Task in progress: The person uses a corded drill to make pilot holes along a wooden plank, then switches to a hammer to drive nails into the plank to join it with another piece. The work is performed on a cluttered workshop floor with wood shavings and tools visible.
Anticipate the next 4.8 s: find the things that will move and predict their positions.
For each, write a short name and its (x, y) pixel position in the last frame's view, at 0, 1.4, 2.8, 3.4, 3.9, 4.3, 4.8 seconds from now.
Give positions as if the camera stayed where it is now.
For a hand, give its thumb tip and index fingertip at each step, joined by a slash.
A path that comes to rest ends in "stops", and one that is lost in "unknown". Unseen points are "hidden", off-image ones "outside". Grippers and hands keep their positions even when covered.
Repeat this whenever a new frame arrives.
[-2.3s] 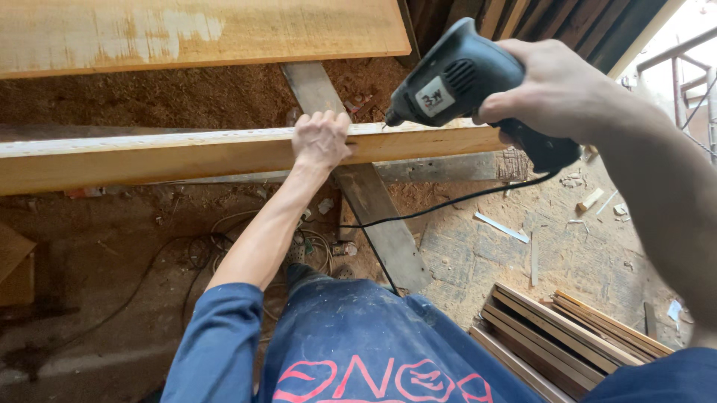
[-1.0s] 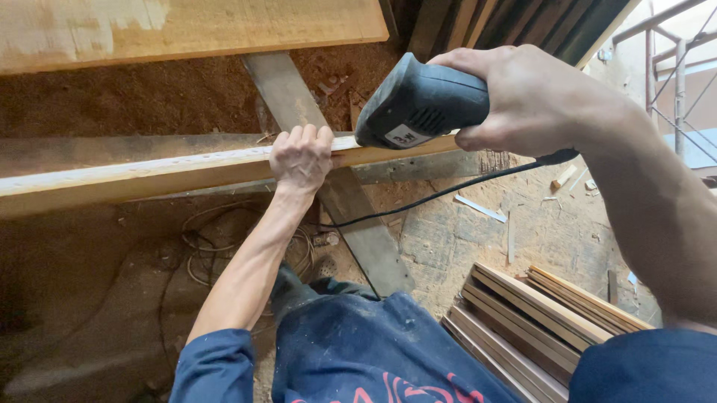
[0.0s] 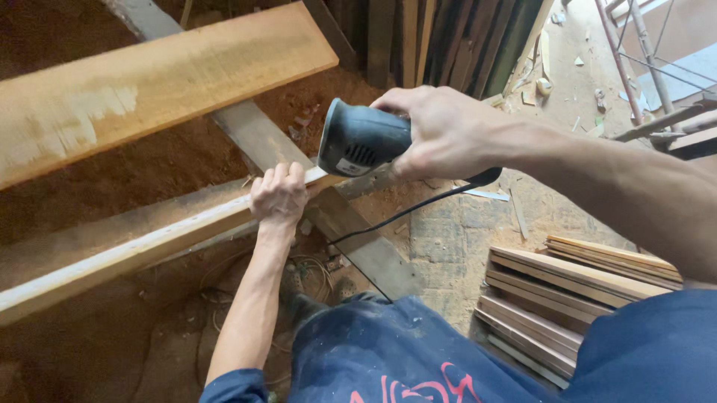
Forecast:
dark gray corded drill: (370, 140) (573, 86) (573, 87) (571, 85) (571, 81) (581, 72) (580, 66)
long yellow wooden plank with pale edge: (196, 227) (304, 182) (296, 184) (292, 186) (295, 182) (300, 178) (316, 173)
left hand: (307, 176)/(294, 179) (388, 135)/(383, 137) (386, 137)/(383, 141) (386, 135)/(382, 140) (386, 135)/(382, 140) (389, 135)/(387, 137) (390, 133)/(388, 137)
right hand: (401, 177)/(372, 118) (571, 108)/(575, 92) (575, 110)/(581, 97) (577, 107)/(582, 94) (575, 104)/(578, 93) (595, 96)/(593, 89) (602, 91)/(597, 80)

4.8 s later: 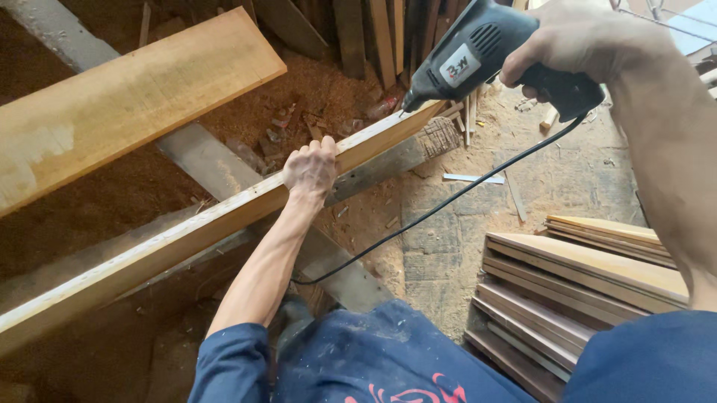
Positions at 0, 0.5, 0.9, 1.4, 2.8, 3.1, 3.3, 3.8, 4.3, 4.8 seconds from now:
dark gray corded drill: (479, 54) (469, 60) (459, 60) (459, 62) (407, 29) (346, 150) (263, 225) outside outside outside
long yellow wooden plank with pale edge: (224, 222) (237, 212) (243, 210) (247, 209) (102, 278) (74, 331) outside stops
left hand: (325, 149)/(323, 153) (329, 153)/(325, 152) (331, 152)/(327, 154) (330, 153)/(327, 157) (188, 181)/(140, 189) (220, 211)/(184, 202) (221, 306)/(200, 303) outside outside outside
right hand: (506, 78)/(504, 65) (489, 89)/(480, 65) (484, 90)/(473, 54) (487, 93)/(472, 55) (454, 75)/(445, 59) (391, 164)/(373, 143) (318, 215)/(291, 218) outside outside outside

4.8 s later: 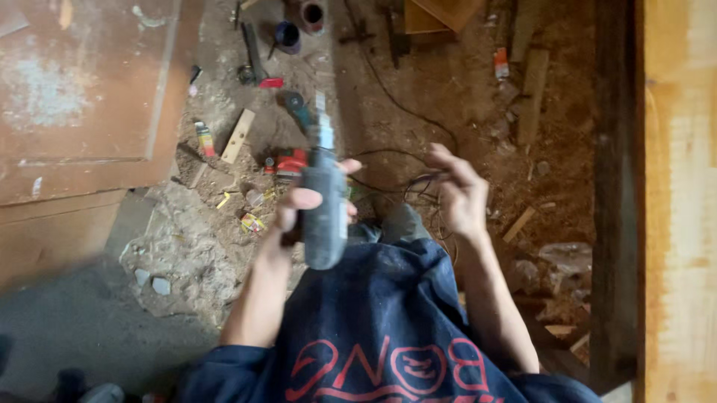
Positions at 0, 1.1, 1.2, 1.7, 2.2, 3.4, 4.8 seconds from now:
dark gray corded drill: (323, 207) (266, 22) (257, 13) (237, 1) outside outside outside
open red and purple tin can: (310, 16) (310, 16) (310, 16) (310, 16) (310, 16) (310, 16) (332, 13)
claw hammer with dark handle: hidden (421, 4) (421, 4) (421, 4) (421, 4) (421, 4) (400, 24)
white power strip: hidden (373, 62) (352, 49) (328, 9) outside stops
left hand: (307, 194)/(342, 164) (314, 82)/(304, 78) (309, 76)/(299, 74) (284, 54)/(262, 56) (271, 36)/(247, 34) (332, 45)/(332, 51) (334, 31)/(331, 24)
right hand: (448, 186)/(435, 158) outside outside (295, 34)/(295, 30) (329, 88)/(330, 88) (366, 17)/(365, 18) (392, 37)/(394, 37)

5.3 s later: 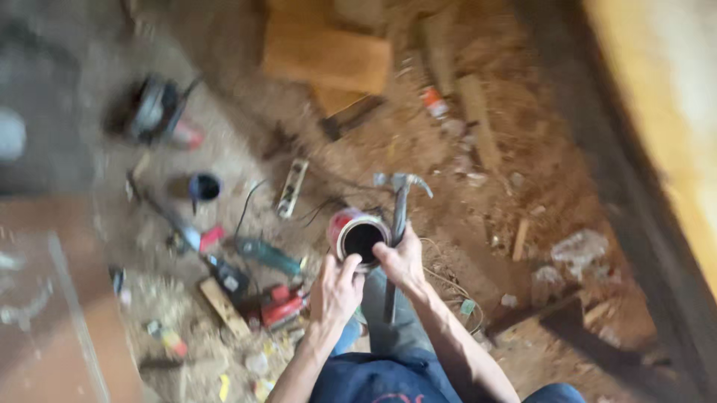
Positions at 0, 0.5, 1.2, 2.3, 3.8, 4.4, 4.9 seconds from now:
open red and purple tin can: (360, 237) (638, 399) outside outside outside outside outside
claw hammer with dark handle: (399, 224) (556, 322) outside outside stops
left hand: (361, 272)/(358, 257) (496, 321)/(492, 278) outside outside outside outside outside
right hand: (378, 242)/(387, 229) (521, 325)/(537, 326) outside outside outside outside outside

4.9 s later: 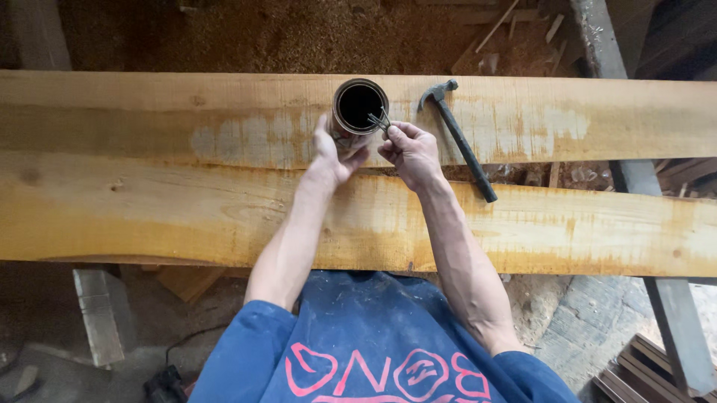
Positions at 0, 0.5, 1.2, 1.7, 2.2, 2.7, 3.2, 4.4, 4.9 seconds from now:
open red and purple tin can: (358, 112) (379, 96) (379, 96) (378, 125) (521, 354) outside (439, 395) outside outside
claw hammer with dark handle: (460, 140) (460, 140) (439, 133) (422, 101) (526, 354) outside outside outside outside
bunch of metal nails: (380, 121) (393, 147) (358, 108) (347, 151) (444, 334) (442, 395) (444, 388) outside outside
left hand: (326, 117)/(352, 122) (405, 145)/(411, 152) (372, 112)/(374, 124) (354, 163)/(362, 158) (444, 344)/(439, 355) (444, 395)/(440, 402) (446, 392)/(440, 395) outside outside
right hand: (393, 127)/(388, 126) (402, 162)/(399, 159) (438, 166)/(441, 169) (382, 133)/(387, 140) (474, 345)/(484, 347) outside (418, 390)/(412, 390) outside outside

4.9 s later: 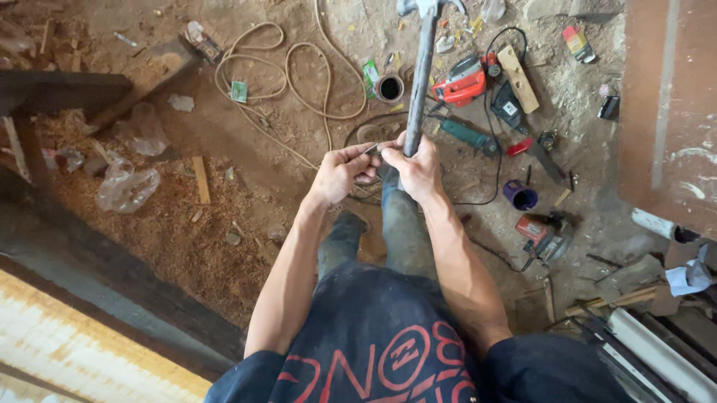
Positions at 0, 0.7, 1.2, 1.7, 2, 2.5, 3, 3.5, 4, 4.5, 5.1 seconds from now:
long yellow wooden plank with pale edge: (90, 345) (90, 345) (90, 345) (90, 345) (90, 345) (90, 345) (90, 345) (90, 345) (137, 290) (104, 302) (133, 396)
claw hammer with dark handle: (420, 84) (440, 110) (451, 94) (420, 138) (290, 108) outside outside outside outside outside outside
bunch of metal nails: (371, 150) (369, 150) (356, 160) (369, 168) (280, 174) (130, 318) hidden hidden hidden hidden hidden
left hand: (367, 157)/(377, 145) (368, 150)/(375, 150) (357, 159)/(364, 160) (362, 167)/(368, 163) (288, 172)/(296, 165) (124, 325)/(137, 304) (92, 391)/(99, 375) (50, 395)/(70, 366) outside/(28, 347) (5, 384)/(39, 389) outside
right hand: (387, 151)/(398, 144) (395, 156)/(409, 153) (418, 135)/(427, 132) (385, 188)/(395, 185) (286, 184)/(295, 177) (92, 358)/(90, 340) outside outside/(34, 402) (32, 333)/(35, 316) (51, 287)/(57, 266) outside

